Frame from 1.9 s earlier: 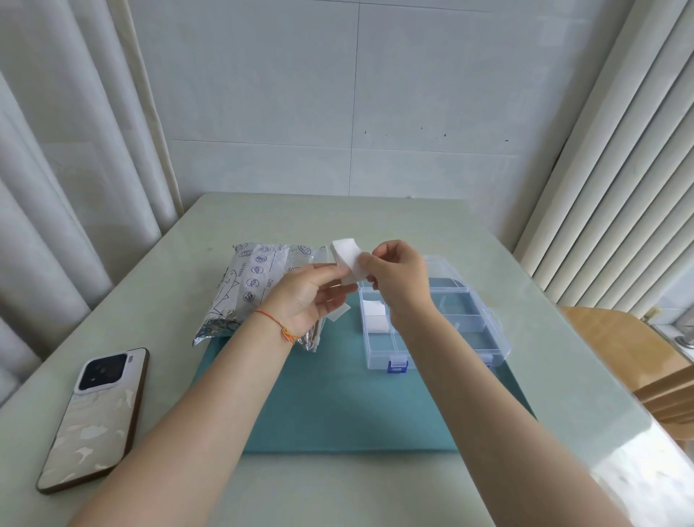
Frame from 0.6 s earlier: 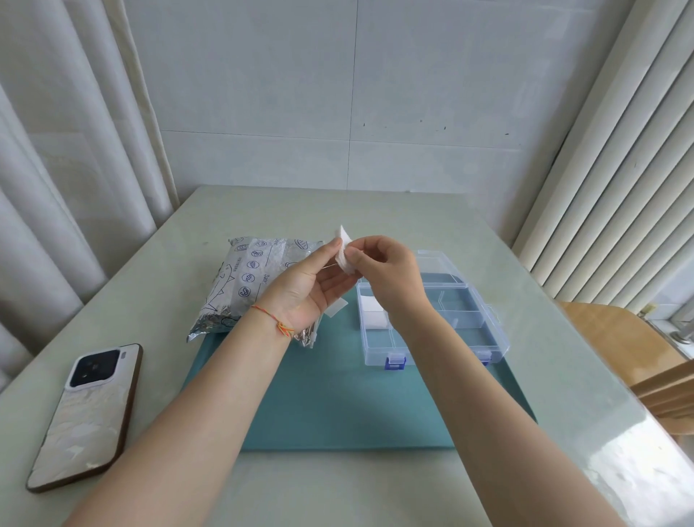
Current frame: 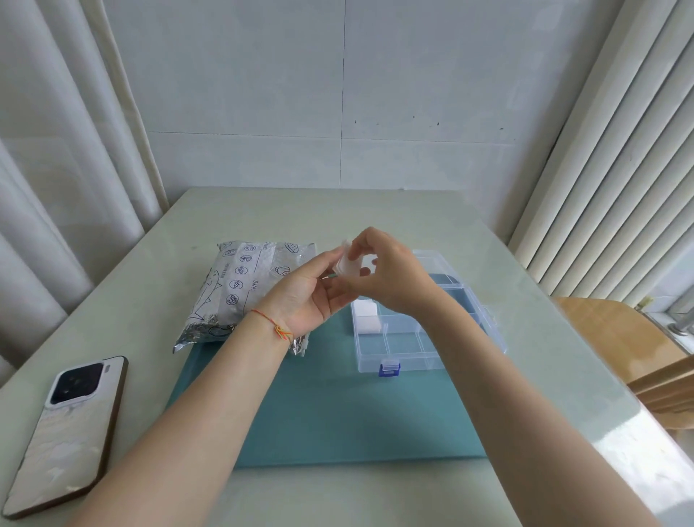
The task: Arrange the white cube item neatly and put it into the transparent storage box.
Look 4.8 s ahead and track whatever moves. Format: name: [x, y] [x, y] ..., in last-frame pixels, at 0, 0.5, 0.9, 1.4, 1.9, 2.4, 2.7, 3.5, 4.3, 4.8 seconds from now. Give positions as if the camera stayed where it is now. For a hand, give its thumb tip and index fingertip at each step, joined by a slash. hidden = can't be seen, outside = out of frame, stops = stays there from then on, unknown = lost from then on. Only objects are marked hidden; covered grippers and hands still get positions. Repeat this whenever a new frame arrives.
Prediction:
small stack of white pads: [347, 264] [358, 267] [370, 259] [366, 306] stops
small stack of white pads: hidden hidden hidden hidden hidden hidden hidden [302, 276] [338, 241] [328, 254]
left hand: [349, 247]/[360, 256] [361, 259]/[368, 269] [365, 264]/[362, 269] [344, 285]/[356, 292] [342, 302]/[359, 292] [324, 276]/[296, 276] [309, 286]/[293, 288] [283, 276]/[281, 286] [292, 243]/[301, 256] [316, 241]/[323, 243]
right hand: [337, 273]/[355, 256] [342, 279]/[358, 267] [377, 265]/[388, 255] [380, 305]/[376, 303] [368, 310]/[372, 307] [333, 278]/[331, 282] [322, 295]/[333, 272] [300, 276]/[307, 271] [357, 241]/[352, 235] [340, 256]/[328, 233]

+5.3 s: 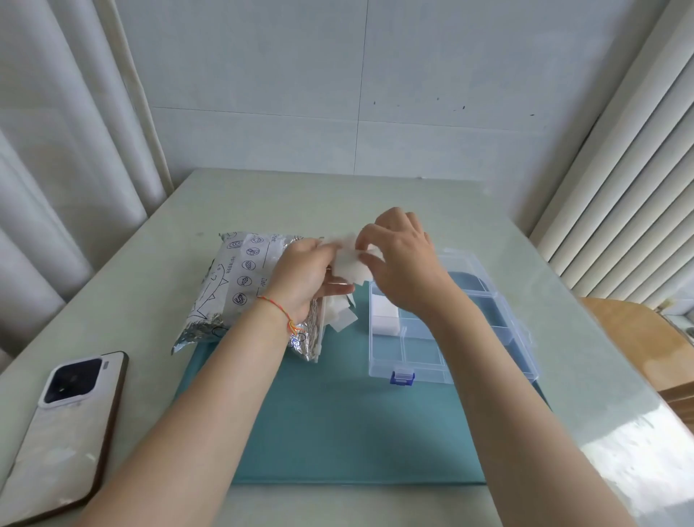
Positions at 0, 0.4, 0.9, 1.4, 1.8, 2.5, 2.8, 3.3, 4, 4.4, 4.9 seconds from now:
small stack of white pads: [350, 262] [357, 249] [360, 247] [356, 248] [347, 235] [354, 251] [360, 246] [358, 255] [362, 247] stops
left hand: [340, 247]/[347, 255] [339, 243]/[340, 254] [353, 259]/[361, 245] [345, 261]/[353, 243] [331, 247]/[332, 240] [345, 259]/[345, 256] [333, 254]/[336, 259] [342, 245]/[351, 259] [333, 247]/[342, 253] [341, 242]/[355, 241] [335, 245]/[340, 246]
right hand: [363, 251]/[359, 248] [384, 251]/[378, 247] [378, 237]/[385, 248] [372, 244]/[372, 242] [364, 243]/[371, 247] [363, 246]/[366, 242] [374, 240]/[383, 248] [360, 252]/[370, 251] [375, 239]/[366, 237] stops

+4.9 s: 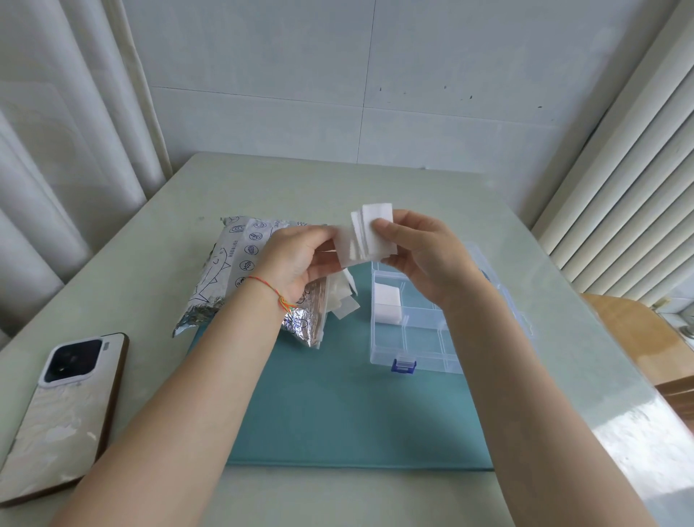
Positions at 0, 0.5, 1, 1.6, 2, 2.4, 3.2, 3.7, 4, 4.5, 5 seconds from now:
small stack of white pads: [367, 235] [364, 235] [355, 231] [350, 223] [355, 227] [349, 230] [360, 241] [355, 247] [359, 253] [358, 246] [364, 248]
left hand: [340, 231]/[345, 232] [351, 224]/[361, 227] [355, 219]/[362, 227] [362, 215]/[358, 229] [362, 219]/[352, 235] [361, 219]/[348, 235] [365, 214]/[387, 229] [355, 219]/[378, 230] [363, 221]/[383, 240] [355, 224]/[377, 236] [361, 224]/[387, 235]
right hand: [376, 226]/[369, 223] [364, 223]/[375, 232] [355, 229]/[367, 232] [350, 235]/[369, 239] [346, 246]/[367, 247] [340, 248]/[369, 252] [379, 237]/[376, 218] [374, 227]/[368, 222] [374, 230]/[371, 230] [342, 272]/[366, 234] [346, 264]/[373, 240]

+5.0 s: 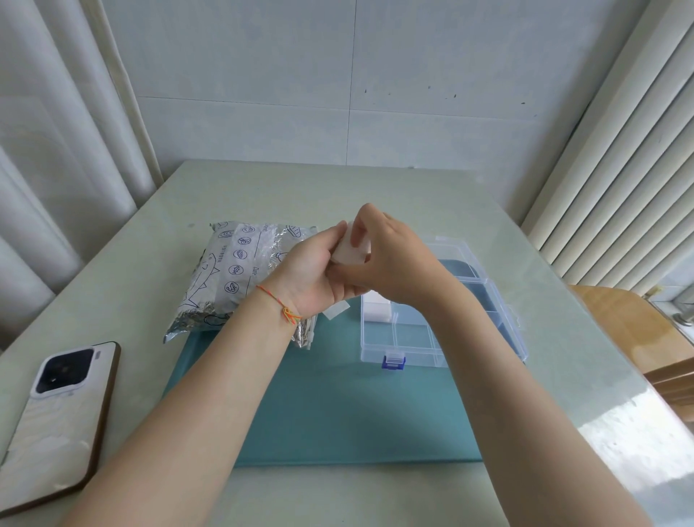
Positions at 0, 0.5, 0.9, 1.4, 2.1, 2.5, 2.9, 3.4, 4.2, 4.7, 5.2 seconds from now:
small stack of white pads: [350, 248] [356, 242] [354, 246] [361, 250] [391, 255] [377, 285] [374, 295] stops
small stack of white pads: hidden hidden hidden hidden hidden hidden hidden hidden hidden [341, 250] [315, 266]
left hand: [347, 225]/[372, 234] [353, 224]/[376, 225] [354, 224]/[380, 237] [354, 278]/[378, 264] [378, 258]/[374, 269] [354, 276]/[368, 269] [362, 290]/[374, 279] [367, 293]/[372, 275] [298, 265]/[289, 275] [276, 264]/[288, 261] [280, 270]/[287, 267]
right hand: [332, 265]/[358, 240] [331, 267]/[353, 188] [340, 265]/[347, 191] [367, 255]/[360, 237] [399, 262]/[397, 264] [390, 282]/[391, 279] [386, 292]/[388, 293] [377, 297]/[383, 298] [338, 279]/[338, 254] [345, 232]/[344, 239] [311, 258]/[326, 254]

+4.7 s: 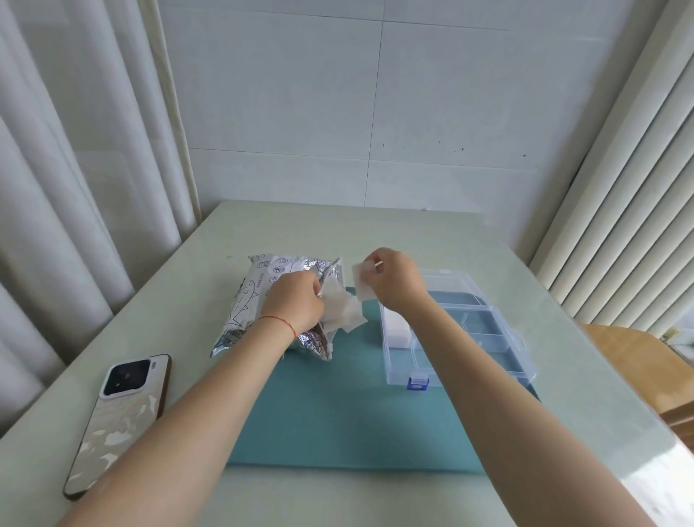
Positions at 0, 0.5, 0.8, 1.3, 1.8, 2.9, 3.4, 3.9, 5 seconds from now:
small stack of white pads: [364, 280] [341, 293] [338, 300] [343, 288] [379, 261] [377, 271] [378, 273] [377, 270] [358, 293]
left hand: [308, 291]/[317, 289] [311, 296]/[316, 294] [311, 294]/[317, 293] [308, 296]/[314, 294] [361, 254]/[362, 262] [362, 271]/[364, 274] [362, 272]/[365, 274] [363, 267]/[366, 268] [372, 280]/[385, 276]
right hand: [368, 265]/[366, 271] [338, 286]/[351, 284] [333, 293]/[355, 291] [355, 284]/[348, 276] [387, 264]/[384, 257] [385, 260]/[391, 265] [384, 263]/[391, 268] [382, 258]/[393, 261] [353, 320]/[354, 275]

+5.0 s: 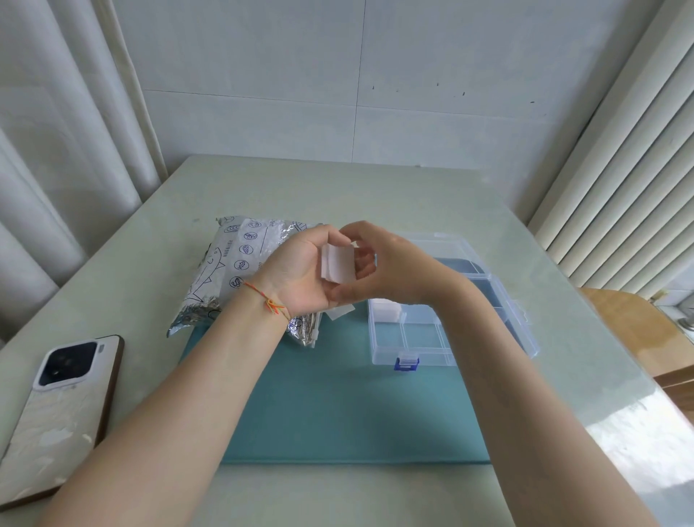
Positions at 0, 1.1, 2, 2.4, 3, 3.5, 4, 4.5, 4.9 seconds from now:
small stack of white pads: [338, 263] [340, 274] [338, 270] [336, 270] [335, 264] [385, 234] [384, 288] [382, 297] [383, 296]
left hand: [355, 247]/[370, 242] [370, 229]/[371, 254] [336, 222]/[369, 249] [325, 215]/[349, 243] [318, 203]/[357, 251] [376, 191]/[408, 243] [365, 279]/[373, 267] [374, 289]/[380, 276] [379, 288]/[380, 276]
right hand: [332, 295]/[334, 241] [358, 251]/[342, 226] [342, 247]/[333, 235] [322, 295]/[323, 233] [324, 279]/[335, 231] [401, 224]/[398, 228] [397, 274]/[401, 269] [384, 284]/[390, 282] [389, 284]/[394, 281]

